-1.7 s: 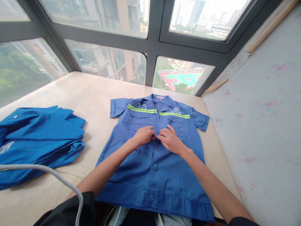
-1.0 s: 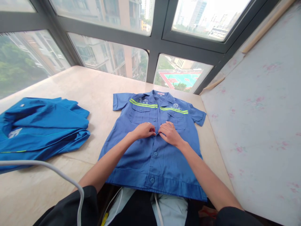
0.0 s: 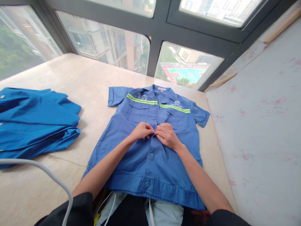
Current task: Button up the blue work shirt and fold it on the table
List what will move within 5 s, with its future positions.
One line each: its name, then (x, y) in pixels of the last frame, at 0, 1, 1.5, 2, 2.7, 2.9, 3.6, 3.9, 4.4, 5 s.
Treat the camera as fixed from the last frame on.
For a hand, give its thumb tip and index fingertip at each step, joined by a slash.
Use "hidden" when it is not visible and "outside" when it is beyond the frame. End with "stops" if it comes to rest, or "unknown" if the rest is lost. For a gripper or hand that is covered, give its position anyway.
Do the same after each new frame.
left hand: (154, 132)/(153, 133) (156, 138)/(154, 134) (152, 135)/(154, 133) stops

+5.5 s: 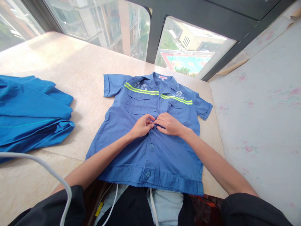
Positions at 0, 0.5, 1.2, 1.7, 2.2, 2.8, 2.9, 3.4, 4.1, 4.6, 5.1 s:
right hand: (158, 127)/(153, 125) (159, 125)/(154, 125) (157, 126)/(154, 125) (157, 123)/(154, 124) (160, 122)/(160, 122) (159, 126)/(158, 125) (158, 125)/(158, 126) (159, 124)/(158, 126) (157, 127)/(157, 130) stops

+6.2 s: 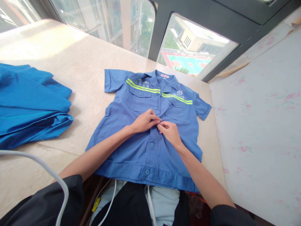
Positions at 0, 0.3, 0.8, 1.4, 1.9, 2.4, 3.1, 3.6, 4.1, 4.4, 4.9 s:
left hand: (159, 121)/(161, 121) (157, 122)/(159, 124) (152, 120)/(156, 121) (156, 122)/(157, 123) (155, 121)/(157, 123) (156, 120)/(158, 120) (156, 122)/(156, 115) (154, 122)/(155, 117) (155, 126)/(155, 117) (151, 131)/(152, 115) (152, 130)/(151, 116)
right hand: (158, 126)/(157, 128) (158, 126)/(157, 128) (159, 125)/(158, 128) (159, 125)/(158, 127) (158, 124)/(158, 127) (158, 122)/(159, 127) (158, 122)/(159, 126) (157, 122)/(158, 126) (167, 131)/(167, 121) (173, 134)/(174, 123) (173, 134)/(174, 123)

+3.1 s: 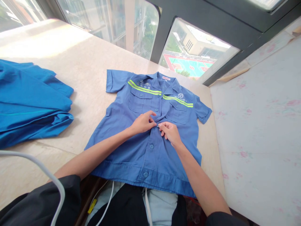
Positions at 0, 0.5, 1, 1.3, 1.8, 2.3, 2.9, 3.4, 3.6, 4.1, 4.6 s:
blue work shirt with yellow reflective stripes: (155, 129) (155, 128) (156, 128) (156, 128) (156, 128) (156, 128) (156, 128) (157, 130) (157, 130) (157, 132) (159, 133)
left hand: (156, 124)/(156, 117) (154, 124)/(155, 119) (155, 128)/(156, 119) (151, 132)/(152, 117) (152, 132)/(151, 118) (143, 132)/(144, 117) (135, 179)/(145, 164) (141, 174)/(137, 174) (141, 180)/(140, 175) (134, 180)/(135, 186) (155, 149)/(157, 137)
right hand: (158, 124)/(159, 128) (157, 124)/(158, 128) (166, 133)/(167, 123) (172, 136)/(174, 125) (173, 136)/(174, 125) (174, 135)/(175, 125) (176, 135)/(176, 125) (164, 109)/(162, 102) (162, 108)/(160, 102) (162, 106)/(160, 99) (162, 109)/(159, 103)

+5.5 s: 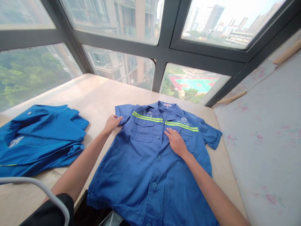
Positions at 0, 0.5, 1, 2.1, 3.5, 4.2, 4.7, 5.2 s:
left hand: (124, 119)/(121, 118) (131, 130)/(124, 132) (129, 127)/(122, 128) (119, 118)/(110, 113) (155, 135)/(160, 132) (157, 137)/(159, 135) (157, 135)/(158, 136) (159, 133)/(159, 135)
right hand: (171, 138)/(164, 132) (170, 137)/(164, 132) (170, 137)/(164, 132) (170, 137)/(164, 132) (165, 136)/(157, 131) (164, 133)/(160, 135) (161, 134)/(159, 135) (162, 136)/(159, 136)

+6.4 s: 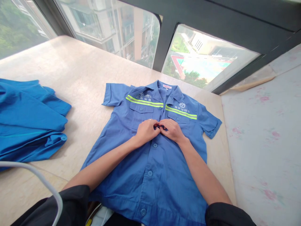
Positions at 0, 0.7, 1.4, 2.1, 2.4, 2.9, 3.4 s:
left hand: (157, 128)/(159, 126) (159, 130)/(159, 125) (156, 127)/(159, 125) (159, 128)/(158, 125) (157, 124)/(157, 127) (159, 122)/(159, 124) (161, 123)/(161, 124)

